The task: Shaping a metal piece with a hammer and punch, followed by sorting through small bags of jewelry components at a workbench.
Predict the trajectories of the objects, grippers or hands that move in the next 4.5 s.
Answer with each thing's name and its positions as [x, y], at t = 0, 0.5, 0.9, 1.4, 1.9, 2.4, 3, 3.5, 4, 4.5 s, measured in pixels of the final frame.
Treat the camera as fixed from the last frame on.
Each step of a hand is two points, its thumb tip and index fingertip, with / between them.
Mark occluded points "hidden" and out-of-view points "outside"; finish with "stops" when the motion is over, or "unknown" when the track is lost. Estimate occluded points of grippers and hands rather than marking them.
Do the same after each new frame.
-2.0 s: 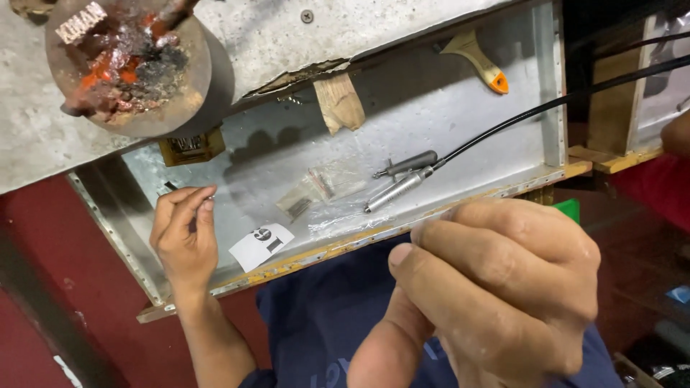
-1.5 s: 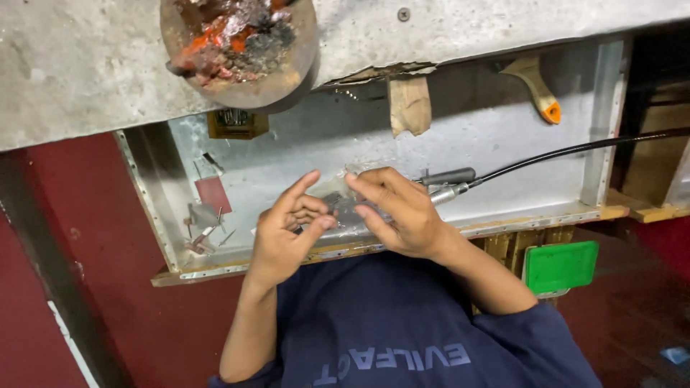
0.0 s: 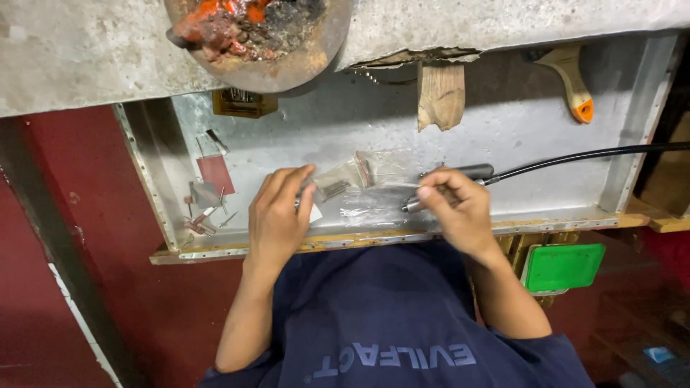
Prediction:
white card numbered 16: [315, 213] [315, 213] [315, 213] [315, 213] [315, 213] [315, 213] [315, 213] [315, 213] [261, 221] [263, 226]
narrow dusty zip bag with red seal: [339, 179] [333, 176] [309, 176] stops
small transparent plastic bag: [401, 191] [428, 174] [442, 175] [447, 174] [365, 212] [408, 177] [423, 170] [401, 176] [378, 183] [387, 172]
left hand: [311, 184]/[312, 166] [322, 188]/[320, 170] [299, 188]/[290, 170] [299, 187]/[290, 169] [372, 227]/[369, 209] [264, 156]/[268, 162] [234, 151]/[230, 141] [234, 179]/[229, 169] [262, 216]/[255, 213] [294, 213]/[282, 188]
right hand: [421, 188]/[419, 186] [451, 176]/[450, 176] [463, 173]/[461, 177] [468, 170]/[465, 176] [387, 208]/[384, 209] [426, 180]/[423, 181] [438, 168]/[440, 169] [400, 168]/[399, 162] [378, 173]/[382, 170] [399, 160]/[399, 154]

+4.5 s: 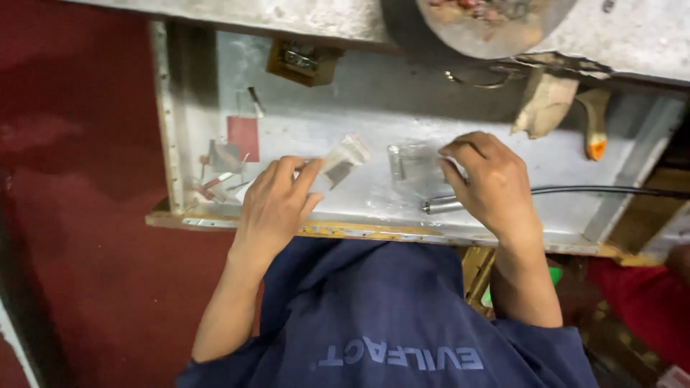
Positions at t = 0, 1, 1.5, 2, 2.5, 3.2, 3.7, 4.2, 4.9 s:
wooden tool drawer: hidden hidden [446, 129] [442, 155] [477, 163] [477, 163] [477, 163] [477, 163] [441, 152]
clear zip bag with red seal and metal bits: hidden hidden hidden hidden [585, 142] [576, 142] [578, 134] [639, 175] hidden
left hand: [321, 193]/[317, 165] [305, 183]/[303, 161] [302, 146]/[298, 125] [357, 150]/[364, 118] [344, 150]/[349, 122] [348, 155]/[350, 129] [347, 152]/[349, 126] [370, 189]/[375, 162] [328, 217]/[323, 214]
right hand: [443, 159]/[446, 153] [422, 123]/[449, 121] [416, 189]/[441, 197] [412, 227]/[440, 239] [632, 155]/[630, 139] [586, 163]/[612, 142] [595, 166]/[616, 139] [658, 195]/[649, 205] [550, 216]/[562, 223]

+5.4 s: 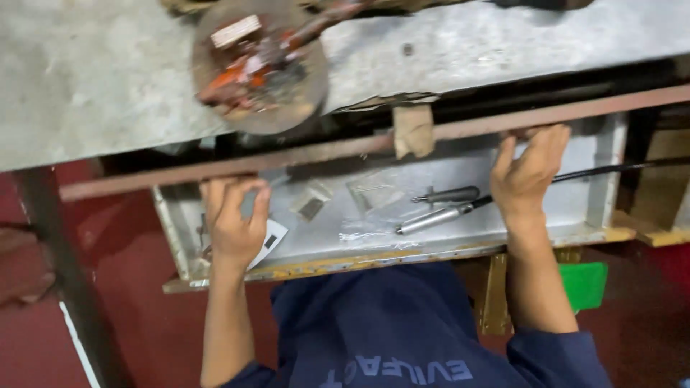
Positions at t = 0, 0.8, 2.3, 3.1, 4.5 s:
narrow dusty zip bag with red seal: [313, 199] [313, 199] [344, 199] [345, 224] [371, 191]
clear zip bag with red seal and metal bits: hidden [250, 204] [297, 216] [320, 263] [309, 225]
left hand: [263, 187]/[261, 186] [243, 218]/[224, 202] [315, 223]/[291, 179] [333, 234]/[335, 226] [320, 229]/[304, 214]
right hand: [518, 135]/[522, 142] [319, 210]/[328, 175] [349, 191]/[345, 192] [340, 202]/[344, 217] [357, 194]/[359, 183]

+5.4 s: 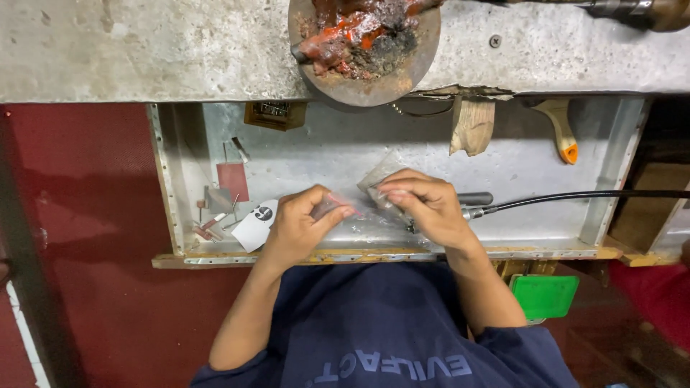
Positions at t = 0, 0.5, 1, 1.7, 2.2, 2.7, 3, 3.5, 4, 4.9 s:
narrow dusty zip bag with red seal: [386, 196] [379, 212] [375, 202] [367, 204] [360, 205] [386, 195] [370, 204] [356, 214] hidden hidden
clear zip bag with red seal and metal bits: [336, 205] [351, 225] [363, 215] [367, 213] [347, 187] [325, 159] [311, 159] stops
left hand: [352, 211]/[339, 211] [356, 224]/[335, 236] [376, 250]/[366, 184] [373, 209]/[369, 184] [374, 199]/[359, 179] [358, 186]/[304, 140] [350, 203]/[351, 196] [327, 213]/[331, 207] [230, 366]/[208, 373] [126, 259]/[121, 254]
right hand: [388, 195]/[379, 188] [375, 218]/[366, 218] [367, 210]/[370, 194] [372, 212]/[380, 211] [374, 221]/[373, 185] [413, 189]/[416, 181] [387, 210]/[392, 181] [399, 199]/[401, 192] [424, 183]/[426, 180] [379, 183]/[381, 178]

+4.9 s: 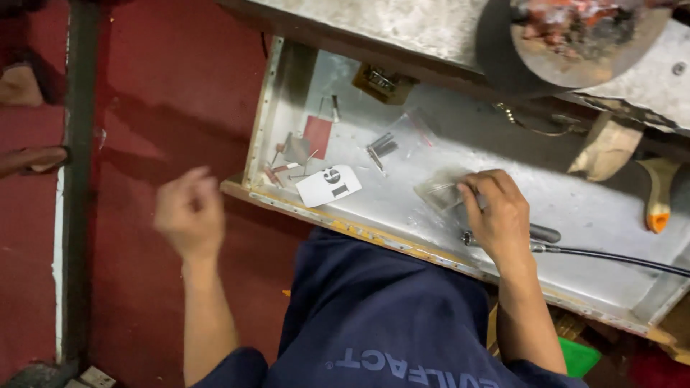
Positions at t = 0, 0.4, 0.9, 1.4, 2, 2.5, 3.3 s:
white card numbered 16: [328, 185] [328, 185] [363, 172] [371, 174] [351, 161] hidden hidden
clear zip bag with red seal and metal bits: [398, 141] [398, 141] [398, 141] [398, 141] [398, 141] [391, 145] [380, 151]
red sandpaper piece: [317, 137] [317, 137] [317, 137] [290, 124] [296, 122] stops
grey sandpaper piece: [298, 149] [298, 149] [298, 149] [280, 131] [288, 133] stops
left hand: [205, 174]/[203, 167] [295, 159]/[290, 154] [251, 157]/[245, 149] [288, 157]/[285, 144] [322, 166]/[319, 151] [408, 140]/[402, 122] [374, 168]/[376, 163]
right hand: [460, 184]/[465, 180] [365, 194]/[368, 173] [391, 176]/[396, 170] [396, 196]/[398, 176] [454, 190]/[471, 162] [461, 195]/[462, 193] [403, 153]/[411, 126]

